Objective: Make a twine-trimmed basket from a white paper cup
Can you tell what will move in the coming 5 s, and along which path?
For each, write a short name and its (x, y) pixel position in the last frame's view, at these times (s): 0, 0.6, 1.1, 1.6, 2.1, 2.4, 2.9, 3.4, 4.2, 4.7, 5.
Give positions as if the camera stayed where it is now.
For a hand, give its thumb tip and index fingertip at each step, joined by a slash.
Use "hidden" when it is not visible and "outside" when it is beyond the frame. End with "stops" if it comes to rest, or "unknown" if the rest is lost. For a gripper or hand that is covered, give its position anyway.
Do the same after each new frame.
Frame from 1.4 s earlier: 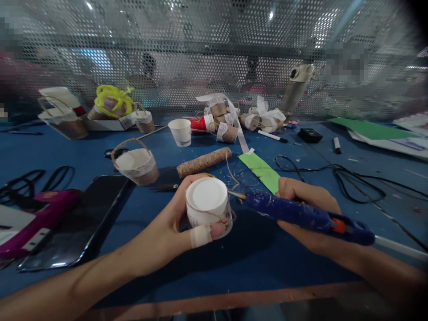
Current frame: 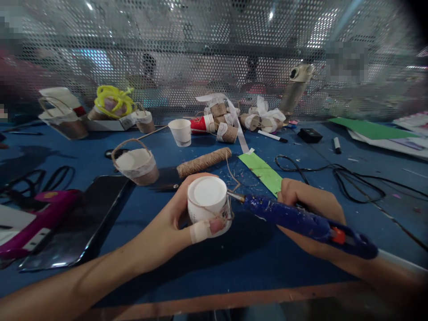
white printed paper cup: (209, 206) (210, 206) (211, 207) (214, 207) (211, 206) (213, 208) (213, 208) (215, 213) (214, 216) (215, 217) (216, 219)
blue hot glue gun: (306, 223) (309, 228) (301, 203) (292, 208) (277, 211) (282, 210) (282, 195) (282, 196) (294, 199) stops
left hand: (230, 220)/(216, 185) (225, 221)/(217, 186) (229, 221)/(220, 187) (230, 215)/(219, 188) (231, 211)/(219, 188) (233, 214)/(220, 189) (231, 215)/(221, 191) (228, 218)/(223, 191) (227, 222)/(221, 194) (227, 227)/(221, 194) (233, 228)/(223, 196)
right hand: (280, 217)/(299, 219) (282, 218)/(300, 220) (274, 200)/(290, 208) (245, 226)/(255, 211) (237, 226)/(251, 215) (241, 219)/(253, 216) (244, 207)/(256, 208) (246, 214)/(266, 213) (250, 220)/(274, 220) (247, 221)/(273, 221) (246, 219)/(271, 221)

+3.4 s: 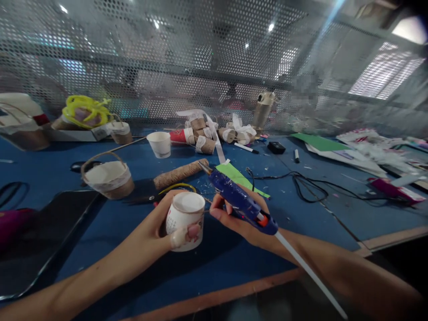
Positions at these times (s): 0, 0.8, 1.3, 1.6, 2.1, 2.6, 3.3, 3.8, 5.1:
white printed paper cup: (186, 220) (186, 224) (186, 224) (186, 226) (187, 229) stops
blue hot glue gun: (240, 201) (248, 202) (249, 203) (247, 202) (244, 201) (242, 199) (241, 198) (240, 196) (239, 195)
left hand: (196, 223)/(195, 200) (196, 227)/(194, 203) (195, 231)/(194, 203) (199, 231)/(196, 204) (200, 234)/(198, 208) (202, 234)/(199, 210) (201, 238)/(200, 211) (202, 237)/(198, 209) (200, 243)/(199, 209)

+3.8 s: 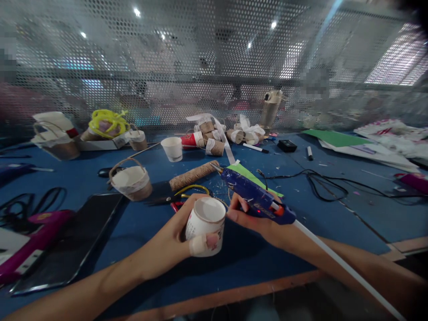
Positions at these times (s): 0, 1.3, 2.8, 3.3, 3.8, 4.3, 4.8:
white printed paper cup: (206, 226) (206, 227) (206, 234) (207, 235) (204, 230) (206, 248) (205, 241)
blue hot glue gun: (255, 194) (253, 193) (255, 193) (253, 196) (250, 190) (243, 189) (263, 180)
left hand: (221, 233)/(214, 208) (220, 239)/(215, 208) (219, 248)/(220, 219) (218, 251)/(221, 224) (214, 240)/(220, 208) (208, 274)/(222, 223) (203, 249)/(219, 209)
right hand: (226, 215)/(246, 214) (228, 214)/(246, 214) (228, 211)/(246, 212) (227, 214)/(246, 215) (228, 207)/(242, 207) (226, 209)/(228, 197) (233, 194)/(249, 197)

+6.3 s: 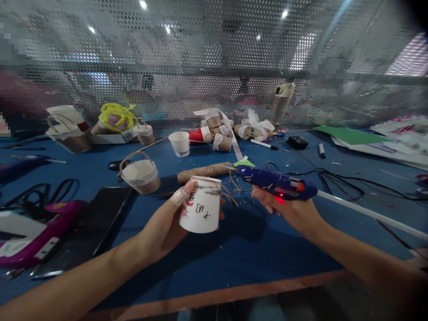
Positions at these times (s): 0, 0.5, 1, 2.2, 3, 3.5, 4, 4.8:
white printed paper cup: (201, 205) (201, 207) (202, 208) (205, 209) (204, 209) (203, 210) (204, 212) (218, 214)
blue hot glue gun: (276, 182) (277, 191) (280, 203) (285, 214) (287, 215) (287, 212) (283, 204) (276, 193)
left hand: (198, 181)/(219, 191) (201, 199)/(214, 188) (202, 210)/(211, 186) (207, 212)/(212, 188) (206, 213)/(211, 188) (199, 215)/(210, 185) (204, 217)/(213, 189) (228, 214)/(228, 200)
right hand: (250, 194)/(257, 196) (252, 210)/(261, 209) (254, 212)/(269, 212) (262, 216)/(285, 217) (263, 215)/(286, 216) (265, 213)/(286, 215) (265, 205)/(281, 210) (244, 209)/(249, 202)

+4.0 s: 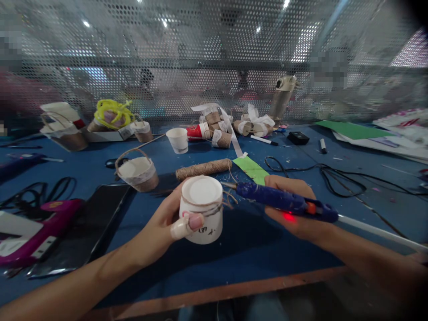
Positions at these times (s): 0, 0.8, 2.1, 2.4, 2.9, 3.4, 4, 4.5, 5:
white printed paper cup: (202, 210) (216, 212) (220, 218) (220, 221) (219, 221) (220, 221) (218, 216) (218, 216) (206, 215)
blue hot glue gun: (283, 201) (276, 190) (275, 190) (276, 191) (272, 189) (268, 189) (269, 189) (271, 192) (288, 216)
left hand: (201, 215)/(211, 186) (227, 212)/(226, 197) (227, 225)/(232, 205) (225, 224)/(232, 204) (223, 212)/(235, 203) (230, 223)/(231, 204) (228, 210)/(231, 199) (229, 222)/(227, 197) (206, 219)/(215, 192)
right hand: (265, 202)/(281, 206) (243, 206)/(248, 199) (243, 206)/(252, 201) (244, 209)/(254, 202) (244, 204)/(251, 200) (243, 205)/(248, 199) (242, 205)/(247, 198) (244, 208)/(249, 199) (265, 222)/(280, 220)

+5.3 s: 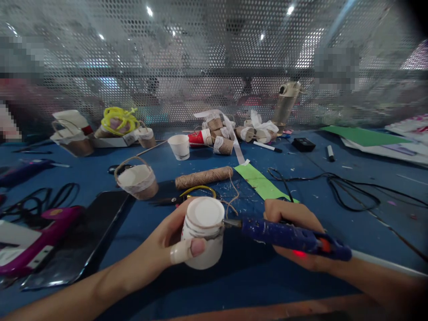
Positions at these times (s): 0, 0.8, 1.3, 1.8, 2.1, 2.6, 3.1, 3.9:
blue hot glue gun: (292, 237) (296, 243) (296, 245) (294, 243) (293, 247) (292, 243) stops
left hand: (204, 240)/(214, 209) (210, 241)/(216, 208) (212, 237)/(212, 202) (210, 237)/(215, 203) (214, 241)/(216, 206) (211, 240)/(216, 206) (207, 238)/(213, 202) (201, 235)/(212, 199)
right hand: (268, 243)/(286, 240) (268, 243)/(291, 241) (271, 237)/(291, 239) (271, 235)/(293, 237) (272, 237)/(292, 240) (272, 238)/(293, 240) (272, 242)/(294, 241) (269, 238)/(295, 240)

